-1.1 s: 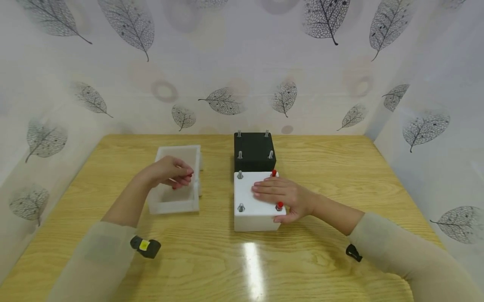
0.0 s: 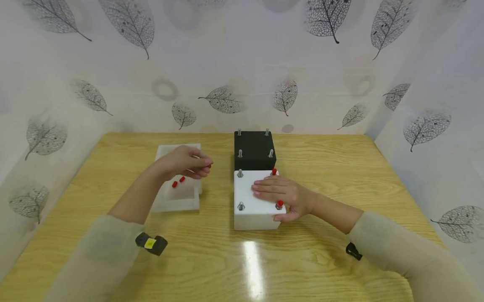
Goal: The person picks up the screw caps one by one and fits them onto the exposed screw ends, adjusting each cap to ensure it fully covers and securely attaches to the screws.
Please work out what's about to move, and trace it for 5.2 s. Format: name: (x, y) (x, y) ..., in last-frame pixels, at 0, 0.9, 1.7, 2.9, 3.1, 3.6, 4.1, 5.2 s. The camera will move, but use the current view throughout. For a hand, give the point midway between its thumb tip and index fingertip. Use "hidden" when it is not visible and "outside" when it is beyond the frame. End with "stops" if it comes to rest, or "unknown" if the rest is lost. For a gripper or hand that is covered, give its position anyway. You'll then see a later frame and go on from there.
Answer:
red screw cap: (210, 166) (237, 168) (242, 170) stops
left hand: (210, 165) (236, 166) (243, 170) (242, 172) (239, 171) (227, 169) (209, 168) (183, 179)

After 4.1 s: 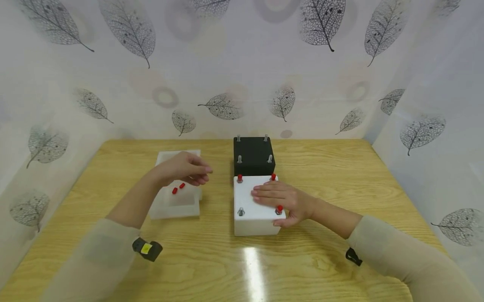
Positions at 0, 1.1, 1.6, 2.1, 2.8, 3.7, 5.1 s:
red screw cap: (175, 190) (175, 190) (175, 190) (177, 191) hidden hidden (189, 188)
left hand: (209, 173) (183, 184) (171, 190) (171, 189) (180, 191) (190, 195) (187, 186)

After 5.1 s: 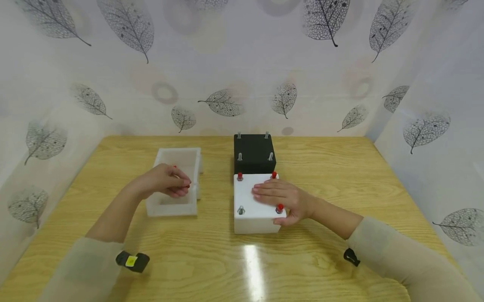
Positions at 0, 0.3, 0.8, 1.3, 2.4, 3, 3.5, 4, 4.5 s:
red screw cap: (188, 186) (196, 185) (213, 190) (227, 197) (241, 209) (241, 211) (240, 210) (244, 209) (244, 209)
left hand: (187, 184) (195, 183) (213, 189) (228, 195) (242, 207) (244, 209) (242, 209) (236, 199) (229, 188)

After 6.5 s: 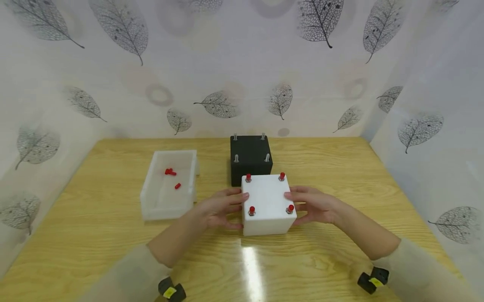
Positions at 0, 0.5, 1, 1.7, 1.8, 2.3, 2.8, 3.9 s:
white block with four screws: (268, 205) (279, 203) (293, 202) (310, 200) (313, 200) (324, 200) (337, 199) (344, 190)
left hand: (244, 192) (259, 192) (269, 190) (287, 188) (289, 188) (300, 188) (316, 190) (324, 181)
right hand: (283, 194) (295, 193) (308, 191) (326, 190) (328, 191) (341, 191) (358, 192) (362, 181)

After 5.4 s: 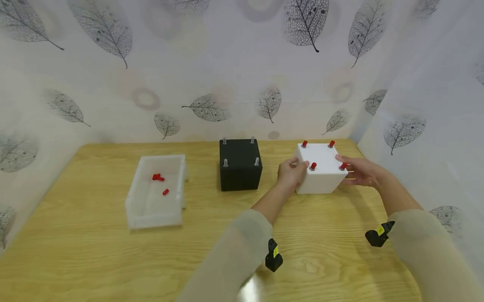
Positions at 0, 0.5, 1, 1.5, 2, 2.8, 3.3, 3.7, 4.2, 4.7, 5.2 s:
left hand: (303, 160) (300, 157) (301, 156) (300, 159) (303, 172) (297, 178) (293, 182) (287, 183) (270, 182) (256, 188) (246, 195)
right hand: (336, 159) (332, 155) (331, 153) (336, 158) (344, 169) (342, 174) (332, 177) (323, 181) (315, 180) (306, 180) (289, 180)

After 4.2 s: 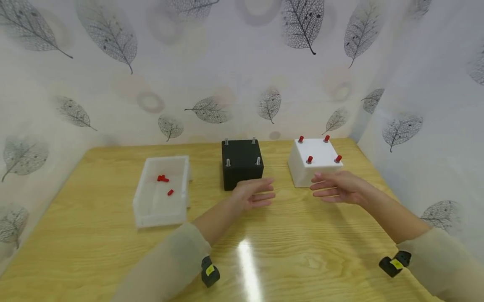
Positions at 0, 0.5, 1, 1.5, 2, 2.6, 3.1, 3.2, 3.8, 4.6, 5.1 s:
left hand: (271, 181) (257, 187) (248, 194) (233, 190) (223, 175) (221, 162) (224, 153) (226, 153) (227, 153) (227, 158) (227, 162)
right hand: (315, 178) (306, 178) (289, 178) (275, 169) (267, 157) (261, 153) (256, 152) (256, 151) (256, 150) (256, 156) (257, 158)

